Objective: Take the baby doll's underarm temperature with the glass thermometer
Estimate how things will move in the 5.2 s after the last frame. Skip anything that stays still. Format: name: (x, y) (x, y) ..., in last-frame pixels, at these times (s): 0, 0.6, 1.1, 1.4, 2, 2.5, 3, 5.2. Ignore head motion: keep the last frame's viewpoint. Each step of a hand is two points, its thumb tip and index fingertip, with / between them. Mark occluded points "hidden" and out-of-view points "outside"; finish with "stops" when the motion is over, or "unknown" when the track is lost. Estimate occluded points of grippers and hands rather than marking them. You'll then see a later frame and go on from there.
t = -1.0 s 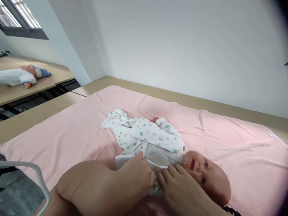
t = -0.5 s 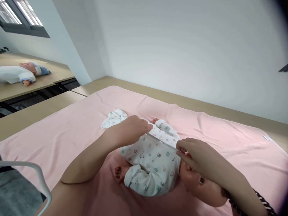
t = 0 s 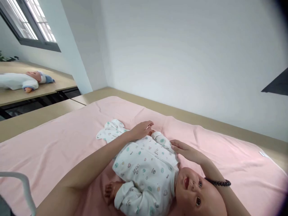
left hand: (152, 125)/(154, 124) (154, 127)/(153, 133) (152, 128)/(152, 132) (152, 128)/(152, 132) (152, 128)/(152, 132) (152, 128)/(149, 133) (152, 129)/(149, 133) (154, 130)/(153, 133)
right hand: (172, 143)/(167, 143) (165, 150)/(161, 145) (170, 143)/(166, 137) (191, 131)/(173, 129) (175, 144)/(163, 138) (173, 143)/(166, 136) (176, 143)/(170, 136) (171, 142)/(165, 140)

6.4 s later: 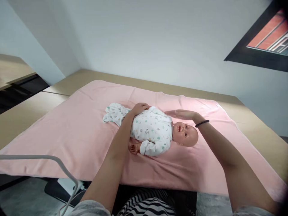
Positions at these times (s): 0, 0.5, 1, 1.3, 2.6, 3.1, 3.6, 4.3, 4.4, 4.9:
glass thermometer with blue end: hidden hidden hidden hidden hidden hidden (175, 103) (182, 107) (181, 108) (173, 105)
white patterned baby jacket: (152, 130) (152, 130) (150, 130) (154, 132) (163, 134) stops
left hand: (148, 106)/(149, 109) (147, 112)/(147, 108) (140, 121)/(140, 118) (134, 135)/(134, 136) (143, 109)/(142, 103) unknown
right hand: (170, 110)/(166, 111) (169, 137)/(169, 132) (159, 127)/(160, 123) (174, 141)/(167, 144) (175, 112)/(170, 107) (174, 119)/(167, 119) (185, 104)/(184, 103) (200, 104)/(200, 105) (201, 104)/(198, 109) (189, 109)/(193, 105)

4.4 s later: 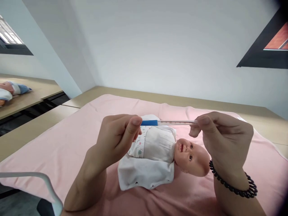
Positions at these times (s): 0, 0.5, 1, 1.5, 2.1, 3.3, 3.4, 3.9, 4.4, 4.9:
glass thermometer with blue end: (167, 122) (158, 117) (167, 127) (161, 116) (158, 116) (163, 128) (164, 129) (166, 121) (164, 123) (173, 121)
left hand: (140, 119)/(137, 139) (140, 117)/(143, 117) (143, 118)/(128, 144) (143, 115)/(145, 117) (144, 117)/(144, 116) (148, 126)/(154, 128) (147, 126)/(154, 130) (148, 124)/(154, 122) (150, 124)/(144, 126) (143, 110)/(141, 110)
right hand: (196, 117)/(194, 123) (183, 124)/(185, 118) (190, 117)/(198, 140) (183, 120)/(184, 120) (179, 121)/(181, 119) (183, 133)/(185, 127) (184, 132)/(188, 123) (190, 125)/(195, 120) (190, 124)/(192, 128) (178, 120)/(184, 122)

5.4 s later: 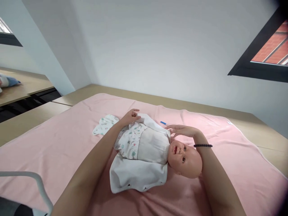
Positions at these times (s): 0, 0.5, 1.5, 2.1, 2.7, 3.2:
white patterned baby jacket: (142, 157) (138, 154) (144, 151) (141, 152) (141, 152) (139, 153)
left hand: (141, 117)/(139, 111) (134, 119)/(139, 108) (140, 165)/(132, 159) (129, 131)/(130, 135) (135, 138)/(137, 136) (131, 134)/(131, 134)
right hand: (171, 132)/(165, 131) (180, 143)/(167, 137) unknown

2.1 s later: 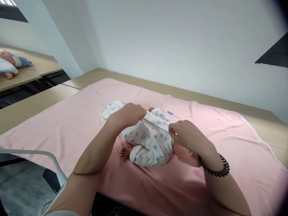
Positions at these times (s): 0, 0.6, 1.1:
left hand: (136, 117)/(137, 121) (142, 125)/(144, 123) (138, 120)/(138, 121)
right hand: (176, 131)/(177, 137) (176, 136)/(170, 134) (171, 143)/(170, 142)

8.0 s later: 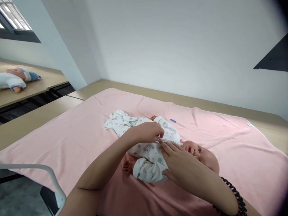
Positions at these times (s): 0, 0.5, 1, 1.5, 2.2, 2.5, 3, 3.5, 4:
left hand: (158, 138)/(159, 140) (157, 137)/(156, 140) (155, 139)/(158, 140) (145, 132)/(146, 135) (145, 133)/(148, 135) (144, 135)/(147, 136) (141, 136)/(141, 138) (146, 134)/(145, 136) (144, 134)/(145, 135)
right hand: (161, 169)/(159, 151) (163, 169)/(158, 149) (165, 167)/(159, 146) (159, 164)/(153, 139) (147, 165)/(146, 141) (145, 166)/(145, 142) (145, 167)/(146, 142) (146, 165)/(146, 140) (147, 164)/(146, 140)

